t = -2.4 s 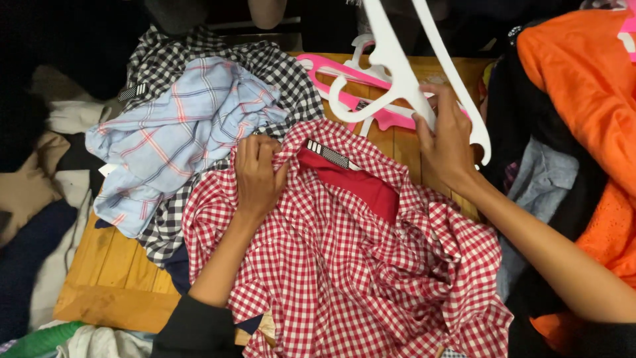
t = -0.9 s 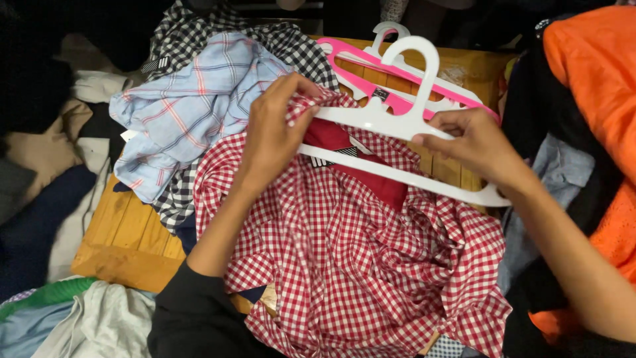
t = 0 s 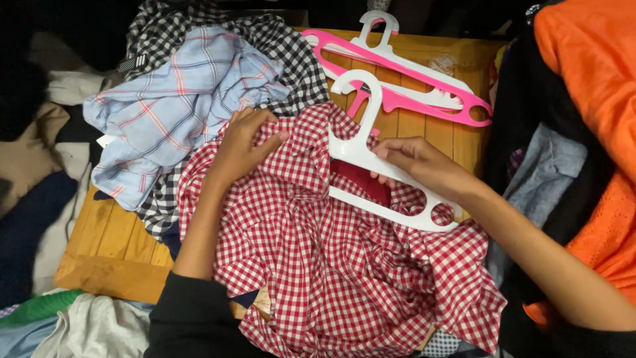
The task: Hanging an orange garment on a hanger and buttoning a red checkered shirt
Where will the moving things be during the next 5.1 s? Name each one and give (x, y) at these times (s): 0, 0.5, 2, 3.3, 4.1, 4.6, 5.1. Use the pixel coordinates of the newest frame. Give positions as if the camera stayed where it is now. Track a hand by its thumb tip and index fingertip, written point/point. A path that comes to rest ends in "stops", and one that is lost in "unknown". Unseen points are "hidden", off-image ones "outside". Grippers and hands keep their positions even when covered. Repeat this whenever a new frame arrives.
red checkered shirt: (333, 244) (336, 239) (347, 223) (338, 195) (335, 193) (336, 192) (332, 189)
white plastic hanger: (356, 154) (342, 144) (336, 127) (322, 59) (316, 64) stops
left hand: (286, 139)/(277, 128) (277, 137)/(266, 122) (262, 123)/(247, 117) (271, 97)/(264, 89) (322, 169)/(308, 164) (334, 153)/(331, 157) (326, 142)/(326, 153)
right hand: (381, 152)/(368, 164) (399, 173)/(409, 182) (493, 124)/(470, 143) (388, 192)/(384, 188) (415, 196)/(406, 197) (390, 213)/(386, 181) (428, 230)/(406, 226)

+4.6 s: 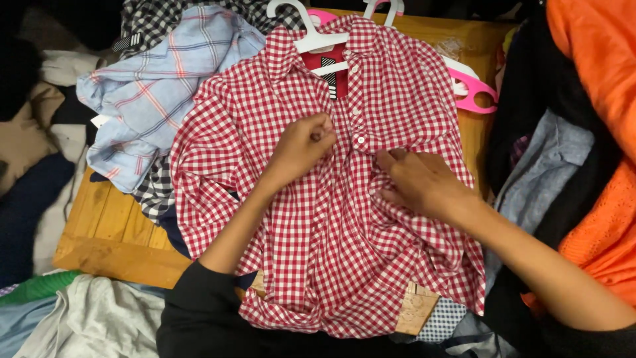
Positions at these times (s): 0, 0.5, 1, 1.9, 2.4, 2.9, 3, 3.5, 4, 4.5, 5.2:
left hand: (332, 139)/(328, 143) (324, 127)/(324, 139) (328, 133)/(328, 141) (333, 138)/(328, 143) (321, 126)/(323, 129) (342, 140)/(337, 117) (345, 147)/(340, 129) (347, 148)/(328, 159) (329, 149)/(319, 131) (325, 141)/(326, 140) (331, 142)/(330, 137)
right hand: (387, 201)/(384, 169) (422, 219)/(400, 215) (388, 261)/(369, 252) (360, 181)/(356, 158) (367, 192)/(357, 188) (365, 152)/(358, 137) (371, 123)/(361, 101) (338, 45)/(332, 40) (353, 114)/(348, 101) (344, 140)/(340, 130) (340, 133)/(338, 127)

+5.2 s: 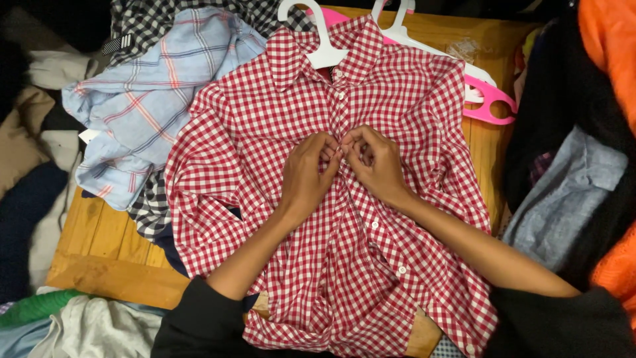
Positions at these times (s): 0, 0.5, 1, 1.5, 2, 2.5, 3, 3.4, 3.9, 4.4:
left hand: (338, 159)/(337, 154) (339, 155)/(338, 152) (338, 155)/(338, 148) (339, 160)/(339, 152) (338, 157)/(338, 153) (335, 150)/(335, 148) (339, 152)/(337, 147) (355, 179)/(336, 168) (346, 173)/(335, 164) (342, 170)/(341, 166)
right hand: (348, 147)/(345, 142) (347, 146)/(344, 142) (348, 147)/(348, 140) (347, 152)/(348, 142) (348, 150)/(346, 142) (344, 147)/(344, 139) (348, 141)/(350, 133) (353, 142)/(338, 130) (365, 162)/(356, 143) (361, 165)/(362, 164)

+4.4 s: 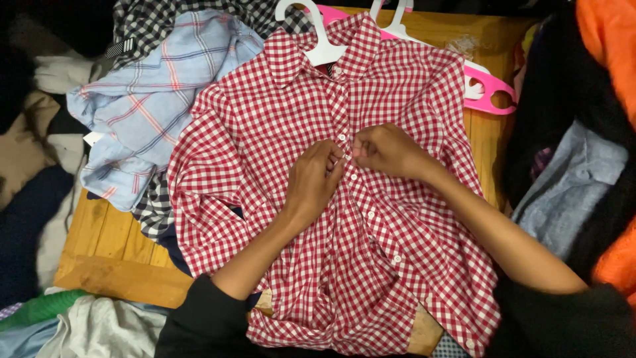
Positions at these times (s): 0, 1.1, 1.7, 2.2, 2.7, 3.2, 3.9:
left hand: (342, 167)/(341, 163) (340, 164)/(343, 160) (342, 164)/(344, 161) (343, 157)/(345, 153) (344, 157)/(347, 151) (342, 157)/(345, 151) (342, 180)/(340, 154)
right hand: (360, 162)/(361, 162) (358, 160)/(353, 143) (356, 164)/(351, 138) (357, 159)/(355, 128) (357, 158)/(358, 123) (356, 157)/(357, 126) (349, 147)/(348, 140)

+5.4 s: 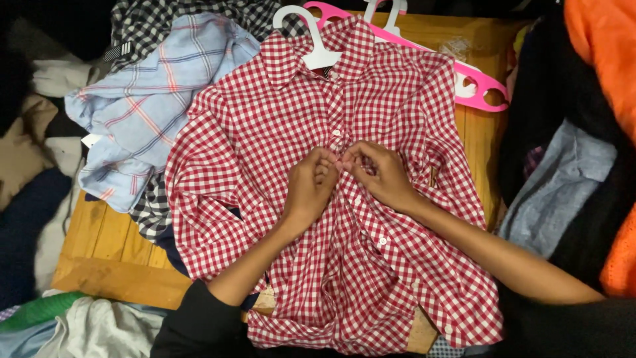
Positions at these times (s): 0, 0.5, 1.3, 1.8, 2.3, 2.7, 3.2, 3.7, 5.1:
left hand: (338, 168)/(337, 165) (338, 163)/(337, 160) (341, 170)/(338, 164) (343, 175)/(342, 166) (347, 173)/(346, 165) (346, 172)/(344, 163) (348, 178)/(340, 154) (327, 176)/(331, 172) (341, 183)/(344, 174)
right hand: (345, 164)/(343, 159) (346, 161)/(345, 154) (348, 159)/(342, 155) (350, 165)/(350, 161) (353, 167)/(355, 166) (351, 167)/(354, 164) (354, 157)/(357, 154) (368, 134)/(369, 129) (369, 193)/(369, 192)

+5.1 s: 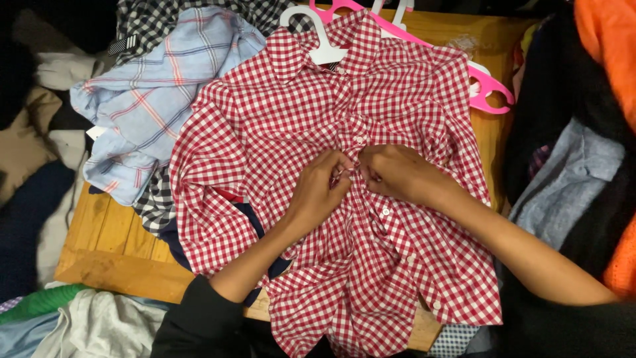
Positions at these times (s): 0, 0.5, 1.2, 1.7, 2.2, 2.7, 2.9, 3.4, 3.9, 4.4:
left hand: (347, 178)/(350, 169) (346, 170)/(350, 164) (347, 166)/(353, 164) (353, 172)/(349, 163) (354, 169)/(348, 160) (352, 170)/(348, 161) (350, 167)/(346, 158) (351, 169)/(347, 160) (350, 175)/(348, 164) (348, 160)/(347, 150)
right hand: (375, 188)/(375, 187) (365, 175)/(360, 173) (365, 163)/(359, 157) (362, 158)/(356, 160) (357, 160)/(349, 157) (361, 163)/(356, 157) (363, 163)/(360, 155) (360, 163)/(360, 156) (355, 167)/(357, 163) (354, 153)/(355, 148)

